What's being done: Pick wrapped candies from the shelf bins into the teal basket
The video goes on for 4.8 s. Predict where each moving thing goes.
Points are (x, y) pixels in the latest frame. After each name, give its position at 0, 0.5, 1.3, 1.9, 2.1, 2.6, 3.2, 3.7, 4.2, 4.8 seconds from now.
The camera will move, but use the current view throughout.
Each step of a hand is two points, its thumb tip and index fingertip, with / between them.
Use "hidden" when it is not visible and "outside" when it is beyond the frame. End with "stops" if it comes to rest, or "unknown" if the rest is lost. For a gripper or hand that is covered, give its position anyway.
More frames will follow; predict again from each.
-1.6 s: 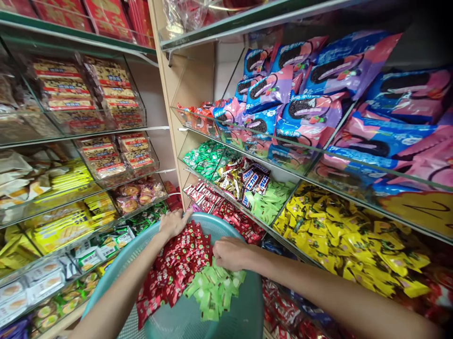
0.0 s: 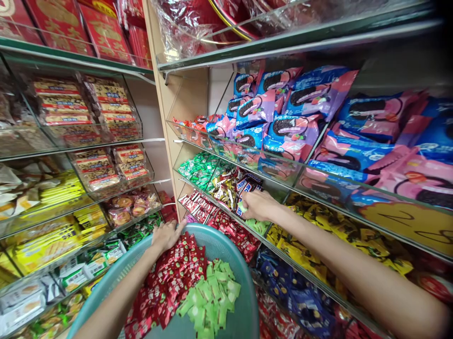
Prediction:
teal plastic basket: (173, 293) (174, 290) (171, 302) (172, 296) (172, 294) (172, 296) (171, 299) (172, 310) (171, 305) (171, 298)
light green wrapped candy: (242, 207) (241, 206) (217, 284) hidden hidden hidden hidden hidden hidden hidden
right hand: (245, 217)/(246, 209) (246, 215)/(244, 204) (229, 292)/(212, 268) (262, 221)/(254, 221) (264, 222)/(256, 220) (261, 216)/(260, 218) (258, 213)/(259, 216) (222, 250)/(221, 256) unknown

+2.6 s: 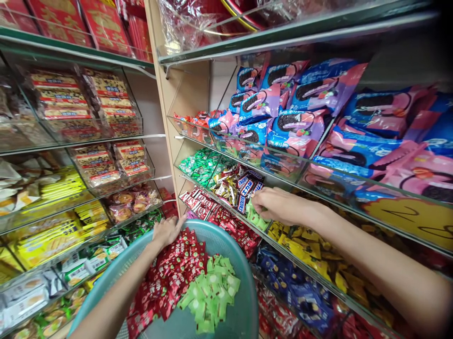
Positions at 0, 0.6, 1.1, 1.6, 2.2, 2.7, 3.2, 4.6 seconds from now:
teal plastic basket: (173, 290) (172, 293) (174, 303) (173, 299) (173, 292) (173, 295) (175, 302) (170, 295)
right hand: (263, 212)/(262, 214) (260, 209)/(261, 212) (224, 245)/(223, 251) unknown

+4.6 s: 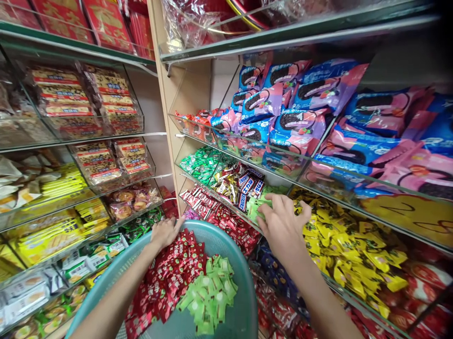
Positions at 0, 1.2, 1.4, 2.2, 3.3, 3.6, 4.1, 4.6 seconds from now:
light green wrapped candy: hidden hidden hidden hidden (263, 199) (227, 231) (218, 260) hidden
right hand: (263, 213)/(261, 215) (221, 261)/(222, 268) (222, 263)/(224, 269) (264, 226)/(261, 224) (266, 201)/(264, 208) (239, 233)/(235, 237) (222, 263)/(222, 262) unknown

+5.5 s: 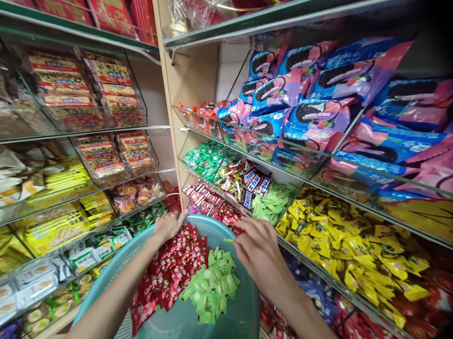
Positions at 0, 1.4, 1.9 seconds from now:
right hand: (240, 240)/(237, 246) (275, 200)/(270, 205) (275, 198)/(269, 205)

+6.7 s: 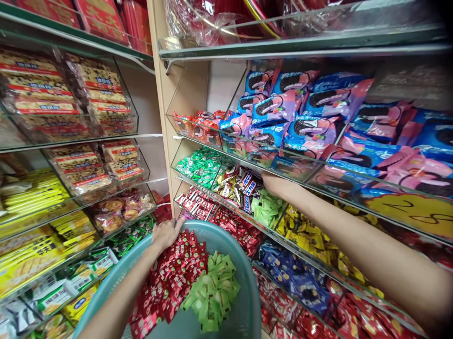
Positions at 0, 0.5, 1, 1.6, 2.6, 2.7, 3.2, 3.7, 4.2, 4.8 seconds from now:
teal plastic basket: (176, 291) (177, 296) (178, 303) (179, 306) (178, 296) stops

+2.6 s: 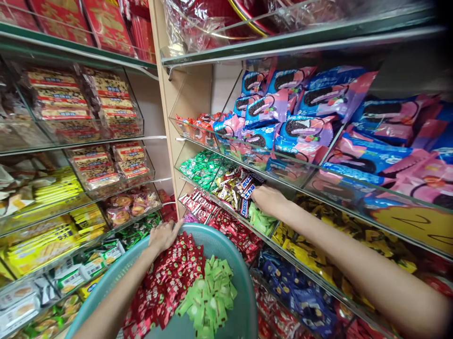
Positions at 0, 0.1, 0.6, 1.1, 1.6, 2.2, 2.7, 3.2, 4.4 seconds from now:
right hand: (259, 200)/(255, 202) (259, 199)/(255, 202) (259, 201)/(258, 204) (244, 228)/(240, 231) (237, 228)/(234, 230) (258, 209)/(251, 209) (256, 210)/(256, 213) (263, 200)/(263, 205) (256, 211)/(257, 213)

